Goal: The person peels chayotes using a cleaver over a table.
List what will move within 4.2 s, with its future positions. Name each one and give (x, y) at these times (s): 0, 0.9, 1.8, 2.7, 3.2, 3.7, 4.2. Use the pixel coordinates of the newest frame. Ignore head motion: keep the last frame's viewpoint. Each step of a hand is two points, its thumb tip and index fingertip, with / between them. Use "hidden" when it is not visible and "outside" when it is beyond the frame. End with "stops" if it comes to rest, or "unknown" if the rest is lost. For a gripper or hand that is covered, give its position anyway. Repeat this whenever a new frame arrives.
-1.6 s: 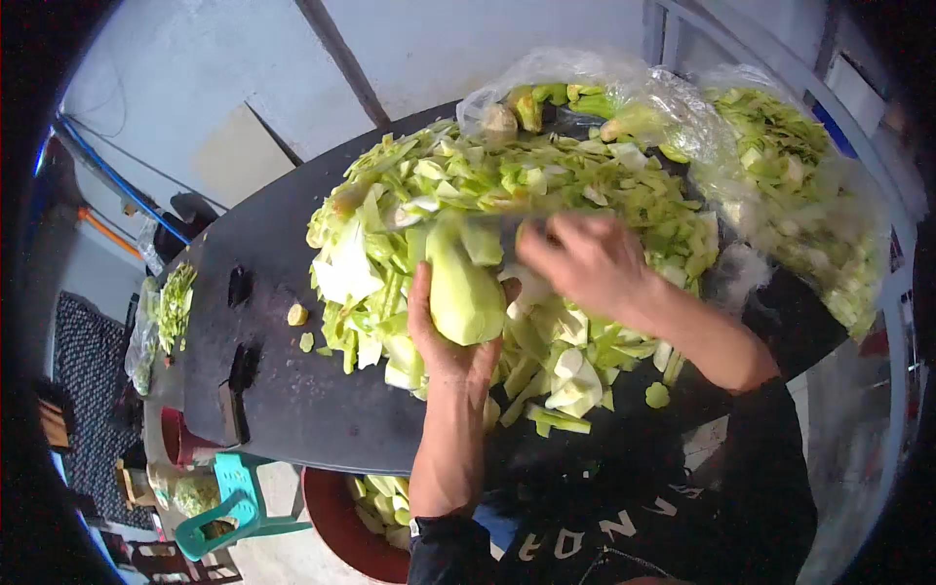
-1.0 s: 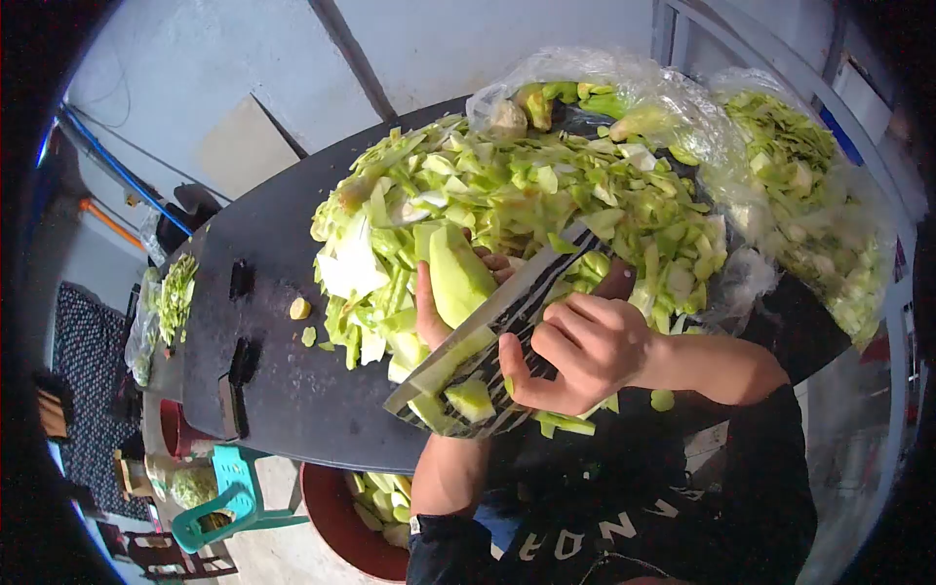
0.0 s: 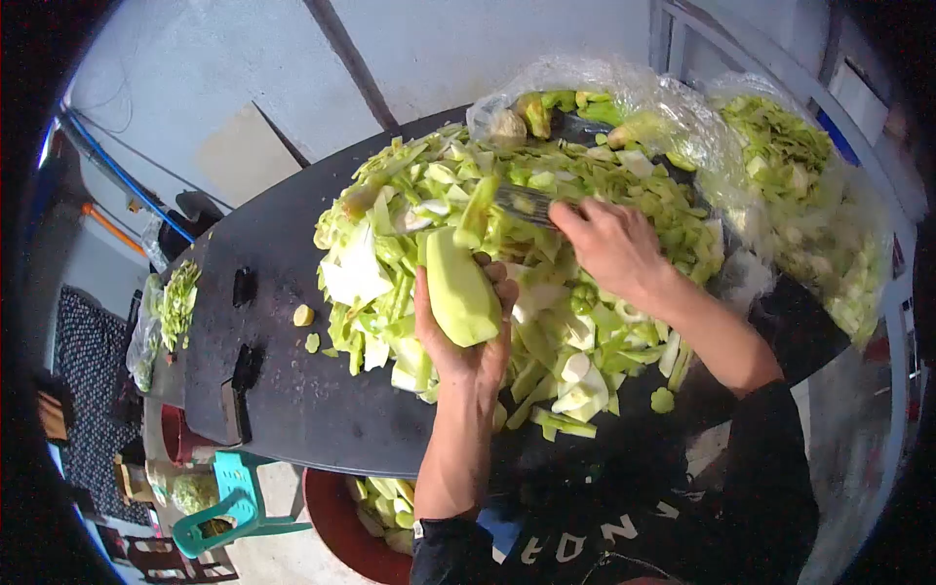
striped steel cleaver: (515, 205) (508, 288) (502, 258) (504, 290) (492, 316) (491, 331) (499, 335)
right hand: (573, 231)/(558, 216) (551, 297)/(542, 286) (558, 273)/(544, 257) (549, 297)/(537, 284) (547, 307)/(539, 294) (543, 312)/(529, 302) (540, 332)/(529, 325)

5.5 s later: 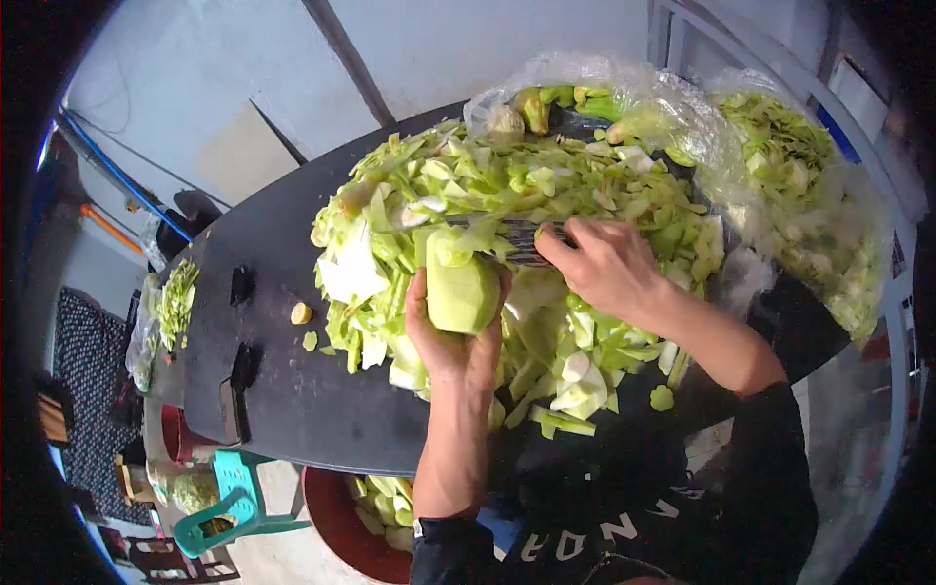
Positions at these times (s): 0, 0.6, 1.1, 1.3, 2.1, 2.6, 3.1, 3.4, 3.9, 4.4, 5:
striped steel cleaver: (505, 238) (497, 285) (505, 228) (495, 302) (505, 233) (498, 290) (508, 232) (499, 229) (492, 329) (493, 310) (493, 332)
left hand: (413, 274)/(444, 241) (414, 275)/(448, 247) (419, 273)/(450, 243) (418, 274)/(451, 246) (426, 268)/(454, 238) (414, 280)/(442, 249) (426, 271)/(460, 239) (432, 272)/(465, 242) (420, 274)/(463, 248) (419, 271)/(454, 240) (408, 271)/(451, 237)
right hand: (566, 252)/(549, 237) (537, 302)/(531, 294) (560, 253)/(552, 242) (550, 289)/(537, 278) (570, 245)/(556, 232) (544, 297)/(534, 287) (558, 253)/(552, 243) (565, 253)/(548, 242) (535, 327)/(525, 328) (551, 299)/(538, 289) (536, 333)/(525, 326)

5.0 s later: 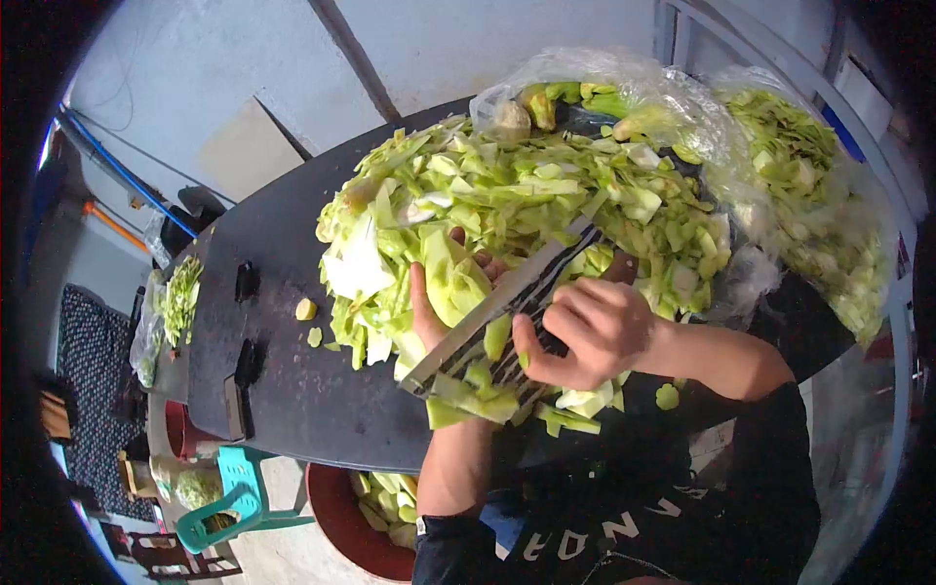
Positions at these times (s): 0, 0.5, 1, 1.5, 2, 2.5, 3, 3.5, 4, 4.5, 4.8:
striped steel cleaver: (500, 329) (499, 301) (523, 202) (499, 326) (509, 267) (566, 200) (577, 187) (549, 361) (633, 254) (679, 293) (627, 313)
peeled chayote: (456, 281) (458, 270) (464, 284) (461, 277) (463, 288) (467, 284) (469, 292) (507, 262) (557, 253) (546, 275) (548, 292)
left hand: (414, 267)/(457, 233) (418, 269)/(464, 234) (417, 266)/(472, 229) (423, 266)/(466, 236) (423, 270)/(468, 234) (428, 265)/(459, 227) (424, 262)/(441, 252) (443, 221)/(474, 217) (513, 204)/(536, 198) (507, 240)/(530, 232) (504, 253)/(537, 244)
right hand: (543, 331)/(532, 323) (552, 298)/(540, 287) (573, 240)/(559, 218) (543, 324)/(533, 318) (558, 280)/(543, 266) (601, 218)/(579, 195) (646, 222)/(629, 199) (605, 379)/(596, 363) (630, 296)/(642, 303) (649, 339)/(648, 335) (621, 349)/(624, 338)

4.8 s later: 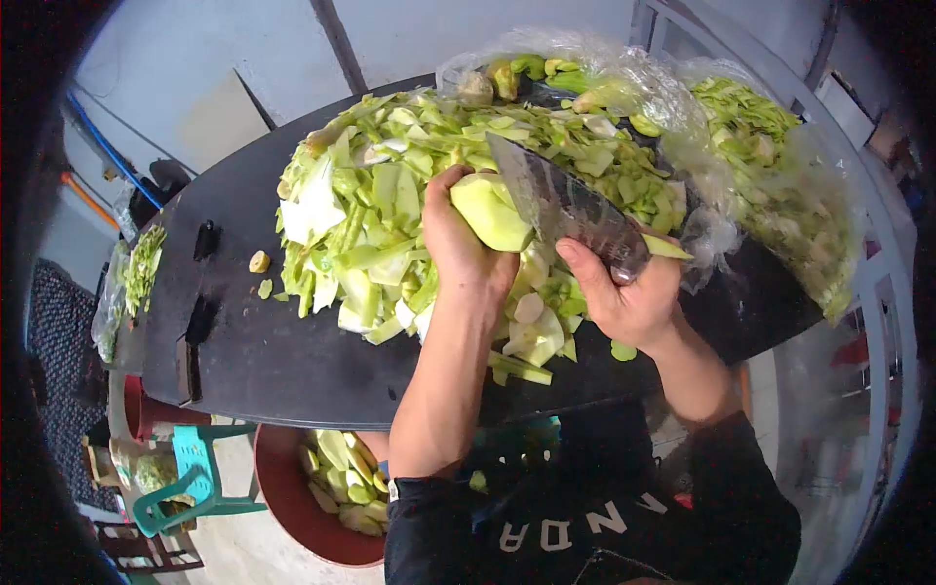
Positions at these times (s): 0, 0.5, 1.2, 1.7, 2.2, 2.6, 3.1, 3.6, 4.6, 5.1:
striped steel cleaver: (567, 209) (576, 243) (621, 250) (578, 226) (583, 200) (628, 172) (582, 171) (560, 166) (586, 207) (630, 82)
peeled chayote: (491, 212) (493, 223) (474, 218) (484, 230) (511, 225) (539, 210) (570, 224) (588, 209) (459, 185) (430, 173)
left hand: (449, 171)/(482, 163) (447, 169)/(463, 174) (429, 179)/(447, 177) (434, 175)/(436, 170) (446, 170)/(469, 169) (571, 212)/(536, 170) (555, 208)/(553, 175) (565, 182)/(579, 182) (453, 165)/(446, 149) (405, 157)/(434, 148)
right hand: (563, 246)/(566, 238) (568, 273)/(575, 264) (580, 282)/(584, 274) (560, 273)/(563, 265) (547, 278)/(565, 235) (565, 263)/(613, 179) (553, 265)/(597, 173) (546, 266)/(572, 192) (568, 171)/(585, 149) (615, 95)/(629, 97)

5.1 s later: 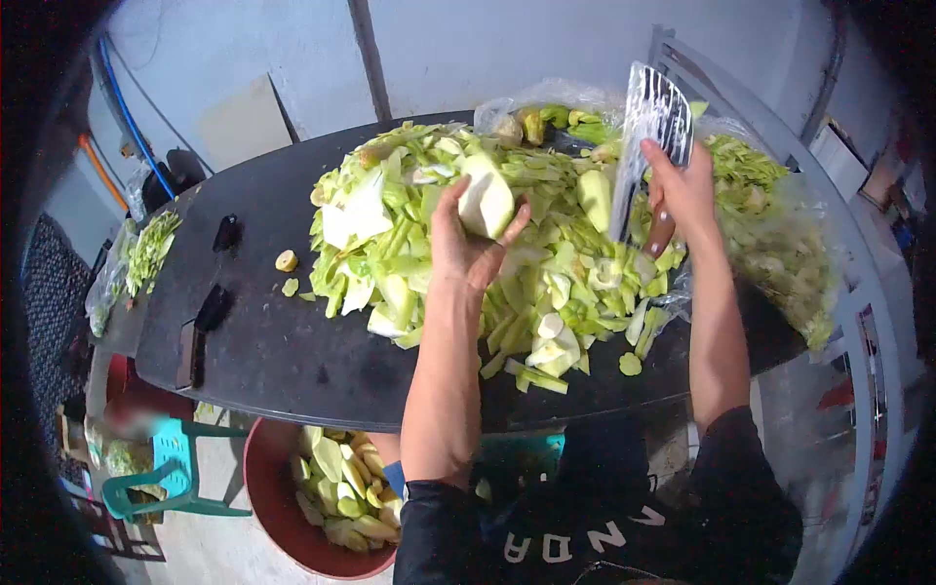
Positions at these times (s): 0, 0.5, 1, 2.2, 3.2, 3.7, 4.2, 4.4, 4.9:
striped steel cleaver: (651, 139) (582, 233) (589, 232) (586, 201) (482, 240) (569, 167) (709, 164) (723, 163) (683, 160)
peeled chayote: (484, 196) (510, 207) (532, 215) (490, 207) (475, 212) (467, 214) (285, 463) hidden hidden
left hand: (468, 179)/(488, 176) (469, 170)/(516, 171) (500, 174)/(539, 177) (443, 191)/(491, 173) (416, 211)/(469, 180) (418, 202)/(465, 176) (263, 465)/(263, 433) (288, 497)/(288, 479) (580, 221)/(607, 186)
right hand: (638, 149)/(649, 151) (589, 244)/(598, 258) (592, 243)/(604, 261) (593, 228)/(605, 233) (533, 277)/(532, 259) (583, 202)/(592, 201) (705, 177)/(706, 179) (715, 177)/(712, 179) (692, 187)/(700, 193)

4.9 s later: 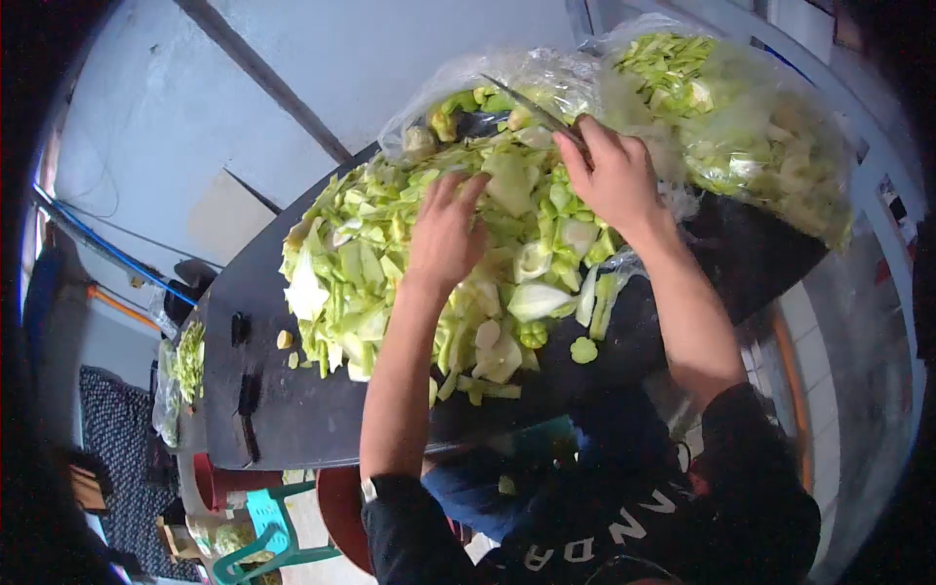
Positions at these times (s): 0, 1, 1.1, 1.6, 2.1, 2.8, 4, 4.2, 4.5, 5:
striped steel cleaver: (538, 111) (486, 208) (476, 230) (472, 233) (468, 230) (412, 284) (387, 288) (392, 272) (400, 259) (393, 270)
peeled chayote half: (507, 180) (412, 217) (411, 222) (439, 240) (448, 253) (381, 265) (396, 261) stops
left hand: (470, 225)/(481, 178) (365, 211)/(403, 185) (363, 222)/(396, 192) (381, 237)/(421, 208) (396, 236)/(439, 211) (327, 275)/(357, 240) (345, 285)/(376, 238) (353, 271)/(381, 232) (360, 257)/(384, 224) (348, 256)/(377, 223)
right hand: (563, 137)/(580, 137) (500, 219)/(516, 227) (486, 237)/(503, 243) (475, 245)/(500, 255) (471, 244)/(501, 258) (458, 304)/(463, 294) (447, 315)/(434, 292) (445, 305)/(440, 287) (437, 285)/(447, 274) (429, 297)/(442, 283)

